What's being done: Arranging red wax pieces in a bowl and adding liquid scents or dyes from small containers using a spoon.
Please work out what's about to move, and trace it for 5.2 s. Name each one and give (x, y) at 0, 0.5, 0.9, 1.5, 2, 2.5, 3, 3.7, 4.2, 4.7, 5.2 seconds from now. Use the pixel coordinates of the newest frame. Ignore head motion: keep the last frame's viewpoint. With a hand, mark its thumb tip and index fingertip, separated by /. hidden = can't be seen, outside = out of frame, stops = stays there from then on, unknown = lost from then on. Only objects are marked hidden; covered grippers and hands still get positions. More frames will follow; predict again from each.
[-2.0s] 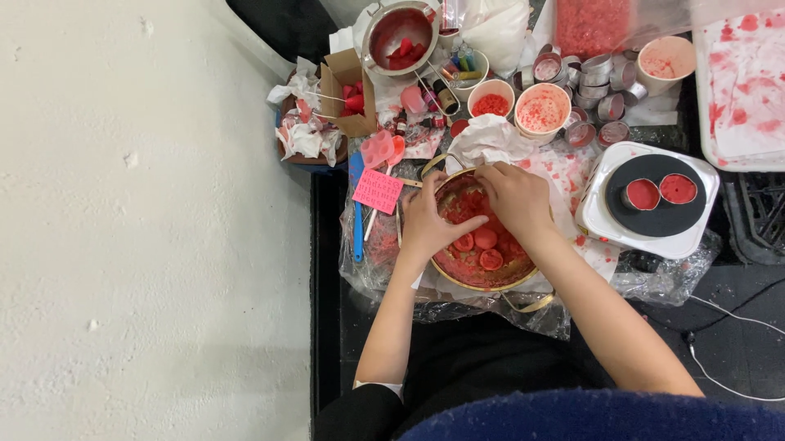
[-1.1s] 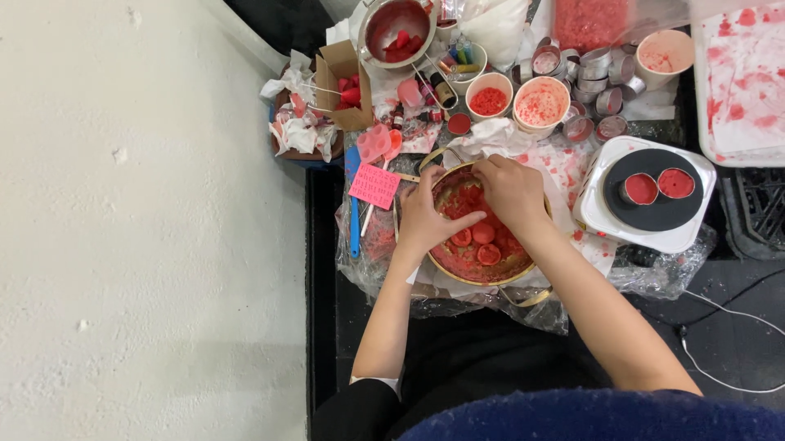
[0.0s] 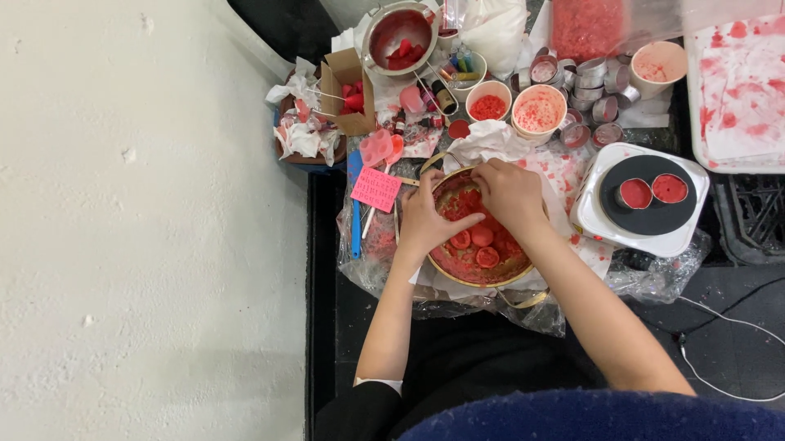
right hand: (478, 178)/(479, 177) (477, 178)/(477, 178) (471, 181)/(474, 179) (481, 182)/(483, 180) (464, 186)/(465, 186) (489, 181)/(492, 176) (475, 189)/(477, 186) stops

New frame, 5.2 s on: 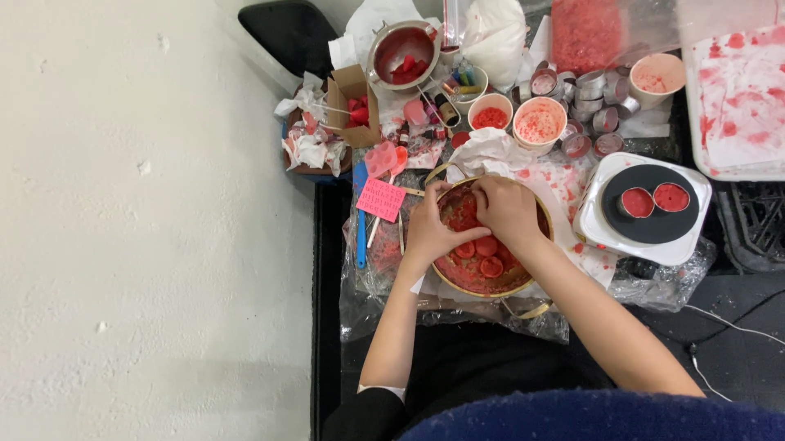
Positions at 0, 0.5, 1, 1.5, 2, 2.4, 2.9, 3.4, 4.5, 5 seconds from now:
left hand: (487, 233)/(446, 185) (487, 232)/(448, 186) (488, 232)/(447, 186) (485, 232)/(444, 186) (483, 223)/(447, 187) (483, 222)/(446, 187) (482, 225)/(446, 189) (482, 226)/(445, 189) (483, 229)/(442, 196) (479, 230)/(436, 198)

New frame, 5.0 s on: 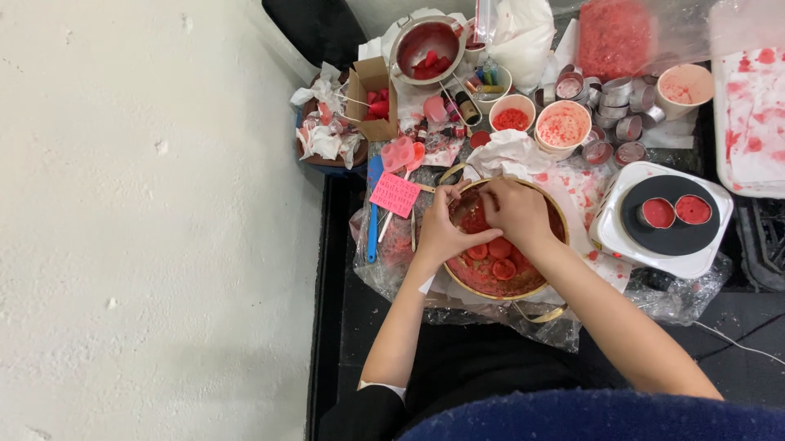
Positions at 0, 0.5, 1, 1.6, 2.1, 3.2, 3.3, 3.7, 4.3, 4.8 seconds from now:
left hand: (499, 232)/(457, 196) (500, 231)/(457, 197) (501, 233)/(458, 199) (502, 235)/(460, 200) (504, 235)/(459, 201) (429, 216)/(455, 198) (425, 211)/(453, 197) (436, 210)/(457, 195) stops
right hand: (486, 196)/(486, 191) (489, 195)/(489, 192) (484, 200)/(484, 196) (483, 199)/(483, 196) (480, 201)/(476, 195) (463, 217)/(464, 210) (462, 215)/(463, 209) (468, 206)/(468, 201) stops

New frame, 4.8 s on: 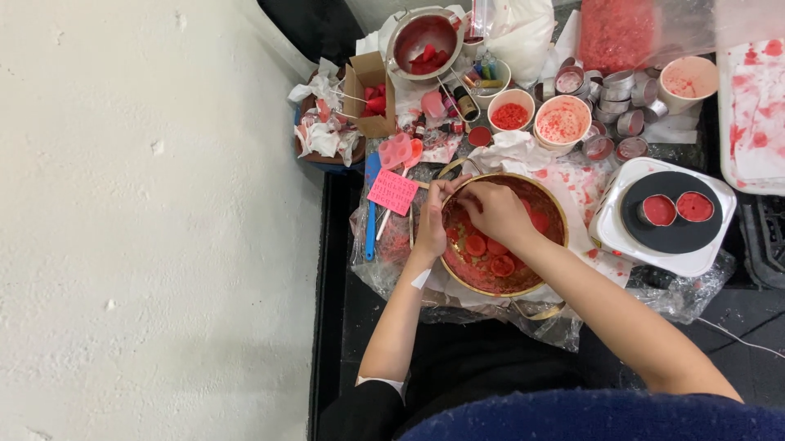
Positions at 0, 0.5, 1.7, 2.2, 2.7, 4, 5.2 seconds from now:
left hand: (432, 207)/(454, 193) (429, 206)/(453, 193) (434, 200)/(444, 198) (433, 221)/(429, 208) (431, 225)/(418, 213) (443, 202)/(442, 192) (441, 202)/(443, 191)
right hand: (463, 203)/(462, 195) (460, 215)/(459, 209) (485, 236)/(498, 233) (507, 249)/(518, 237) (509, 241)/(512, 226) (496, 189)/(497, 185) (485, 192)/(487, 189)

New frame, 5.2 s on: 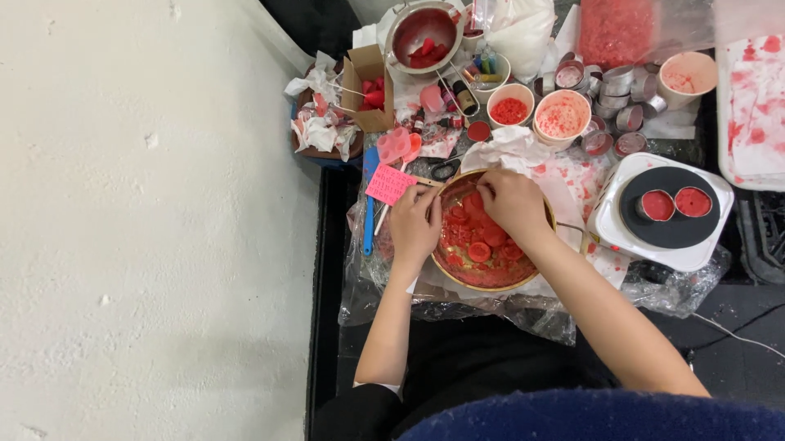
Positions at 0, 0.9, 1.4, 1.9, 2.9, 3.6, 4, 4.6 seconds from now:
right hand: (481, 187)/(483, 185) (473, 192)/(475, 191) (468, 197)/(468, 194) (457, 202)/(458, 197) (456, 212)/(456, 208) (455, 223)/(450, 215) (454, 220)/(447, 212) (457, 215)/(453, 208)

